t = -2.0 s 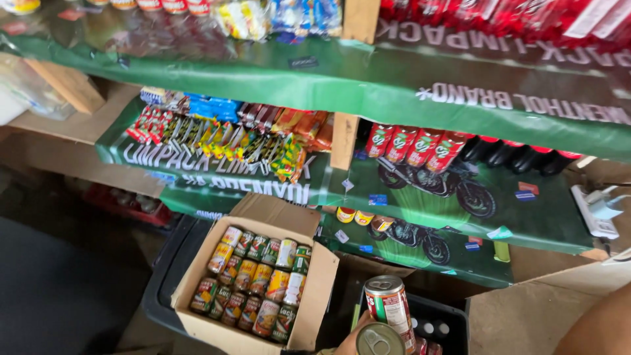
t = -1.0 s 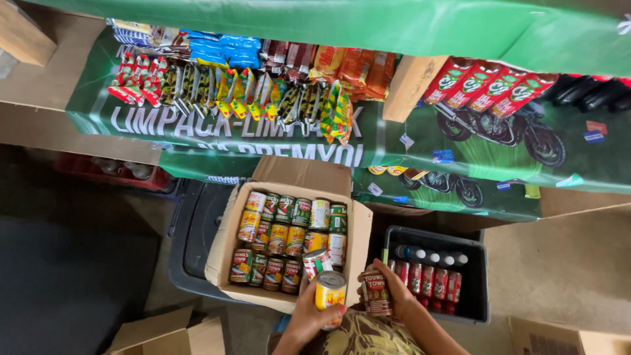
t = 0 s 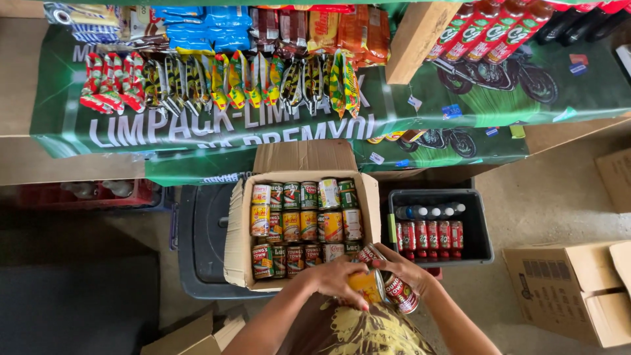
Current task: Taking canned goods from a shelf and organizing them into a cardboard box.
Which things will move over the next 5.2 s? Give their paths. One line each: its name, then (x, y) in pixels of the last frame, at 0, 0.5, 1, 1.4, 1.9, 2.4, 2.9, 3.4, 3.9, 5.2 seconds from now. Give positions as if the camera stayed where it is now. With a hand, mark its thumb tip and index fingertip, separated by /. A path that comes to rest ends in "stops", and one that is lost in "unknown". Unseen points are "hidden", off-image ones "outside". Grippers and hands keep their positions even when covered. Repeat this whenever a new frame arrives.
yellow-orange can: (366, 287) (300, 224) (312, 197) (313, 192) (314, 182) stops
red and white Young's Town can: (372, 258) (399, 279) (396, 287) (397, 284) (394, 273) (363, 254) (286, 201) (286, 197) (286, 197) (285, 188)
dark red Young's Town can: (400, 293) (416, 313) (422, 322) (423, 319) (415, 310) (395, 293) (410, 310) (409, 310) (407, 307) (404, 275)
left hand: (362, 308)/(366, 278) (309, 223)/(296, 226) (320, 207)/(296, 198) (315, 204)/(301, 188) (361, 239)/(354, 218) (365, 271)/(363, 244) (297, 207)/(282, 203) (294, 217)/(287, 195) (311, 205)/(305, 184) (312, 201)/(302, 192)
right hand: (374, 266)/(375, 247) (409, 278)/(414, 271) (400, 291)/(405, 284) (399, 288)/(404, 280) (394, 280)/(400, 267) (374, 263)/(374, 252) (386, 279)/(382, 278) (385, 277)/(382, 279) (386, 278)/(383, 281) (412, 241)/(393, 248)

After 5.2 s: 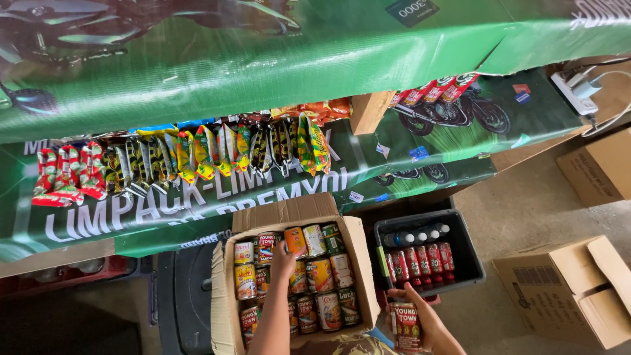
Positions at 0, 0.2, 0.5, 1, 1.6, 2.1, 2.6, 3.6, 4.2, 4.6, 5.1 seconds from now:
dark red Young's Town can: (405, 324) (395, 306) (356, 274) (281, 244) (282, 247) (282, 247) (283, 252) (281, 251) (298, 272) (300, 269) (300, 279)
left hand: (299, 250)/(287, 241) (347, 281)/(342, 264) (362, 293)/(348, 264) (292, 256)/(267, 247) (276, 270)/(264, 234) (267, 273)/(261, 234) (276, 277)/(279, 235) (278, 267)/(282, 234) (300, 296)/(308, 265) (306, 280)/(307, 252) (271, 255)/(246, 235)
right hand: (407, 284)/(390, 293) (407, 275)/(388, 280) (390, 267)/(375, 261) (404, 308)/(394, 303) (414, 311)/(406, 309) (409, 309)/(401, 307) (406, 311)/(398, 309) (402, 310)/(395, 309) (398, 311)/(392, 311) (404, 319)/(398, 318) (406, 319)/(399, 319)

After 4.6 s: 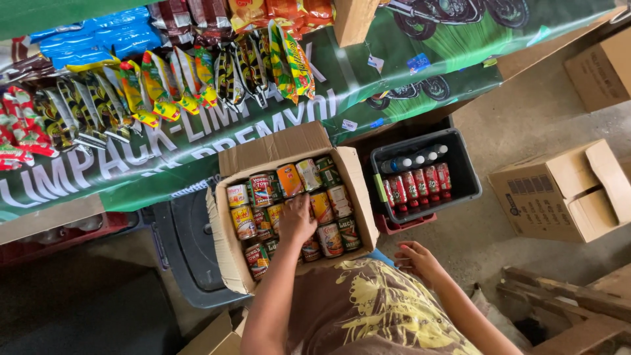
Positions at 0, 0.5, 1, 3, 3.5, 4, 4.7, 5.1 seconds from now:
red and white Young's Town can: (260, 189) (259, 191) (270, 181) hidden hidden (280, 200) stops
dark red Young's Town can: (299, 209) (305, 222) stops
red and white Young's Town can: hidden hidden hidden outside outside outside (390, 243) (300, 244)
left hand: (306, 219)/(304, 192) (268, 198)/(239, 181) (282, 189)/(255, 174) unknown
right hand: (404, 246)/(398, 245) (406, 246)/(399, 246) (405, 244)/(399, 244) outside outside unknown

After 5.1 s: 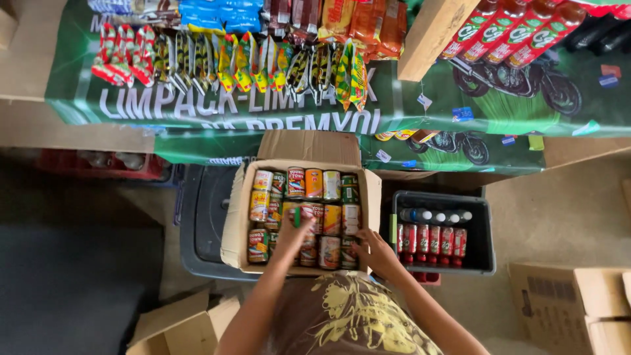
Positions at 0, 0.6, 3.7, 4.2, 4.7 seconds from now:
red and white Young's Town can: (297, 217) (273, 175) hidden (276, 177) (276, 177)
yellow Giniling can: outside outside outside outside (251, 26)
left hand: (315, 219)/(295, 205) (284, 188)/(265, 167) (444, 287)/(490, 253) outside outside
right hand: (354, 246)/(358, 232) (358, 270)/(364, 249) unknown

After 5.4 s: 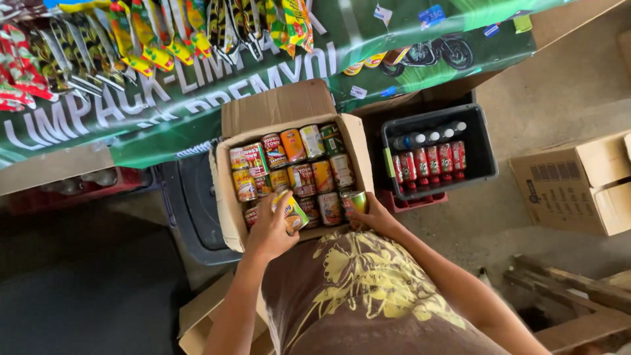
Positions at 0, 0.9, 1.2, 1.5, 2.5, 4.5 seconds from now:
yellow Giniling can: (291, 213) (306, 206) (307, 210) (308, 210) (308, 210) hidden
green and orange can: (355, 205) (360, 208) (358, 209) (348, 204) (282, 175) hidden
left hand: (297, 233)/(289, 192) (305, 220)/(296, 192) (311, 214)/(297, 205) (316, 205)/(301, 190) (292, 183)/(266, 170) (373, 230)/(471, 188)
right hand: (349, 214)/(359, 197) (352, 210)/(361, 200) (350, 210)/(360, 199) (341, 206)/(350, 194) (369, 216)/(370, 207) unknown

